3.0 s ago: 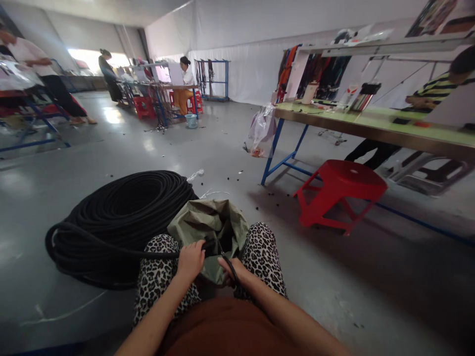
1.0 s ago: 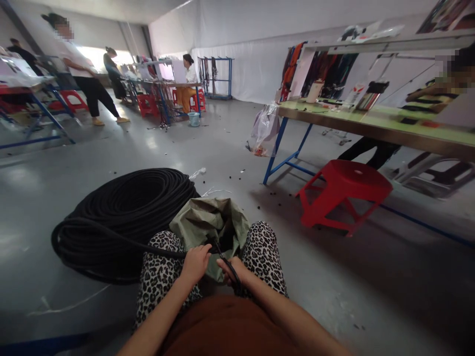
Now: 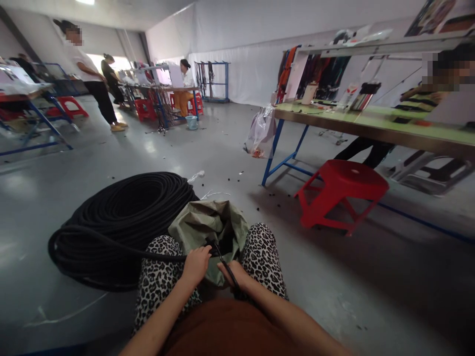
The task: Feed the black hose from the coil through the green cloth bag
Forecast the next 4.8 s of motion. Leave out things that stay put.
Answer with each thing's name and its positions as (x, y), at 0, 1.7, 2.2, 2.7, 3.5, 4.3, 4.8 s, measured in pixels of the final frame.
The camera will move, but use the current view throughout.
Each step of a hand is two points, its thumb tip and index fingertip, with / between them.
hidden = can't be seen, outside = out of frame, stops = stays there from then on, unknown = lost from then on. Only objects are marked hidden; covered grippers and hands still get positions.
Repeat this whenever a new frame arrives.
right hand: (216, 265)/(225, 278) (220, 254)/(223, 267) unknown

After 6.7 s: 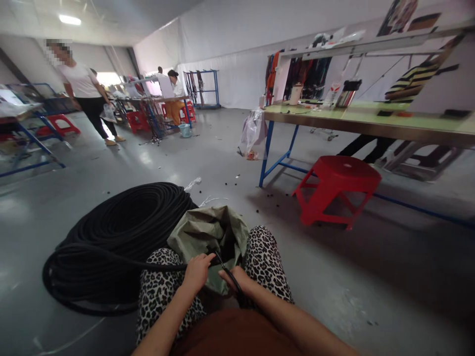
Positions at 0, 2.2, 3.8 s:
left hand: (208, 264)/(215, 256) (204, 258)/(208, 249) (206, 264)/(212, 257)
right hand: (219, 274)/(226, 284) (221, 268)/(225, 274) (218, 269)/(224, 279)

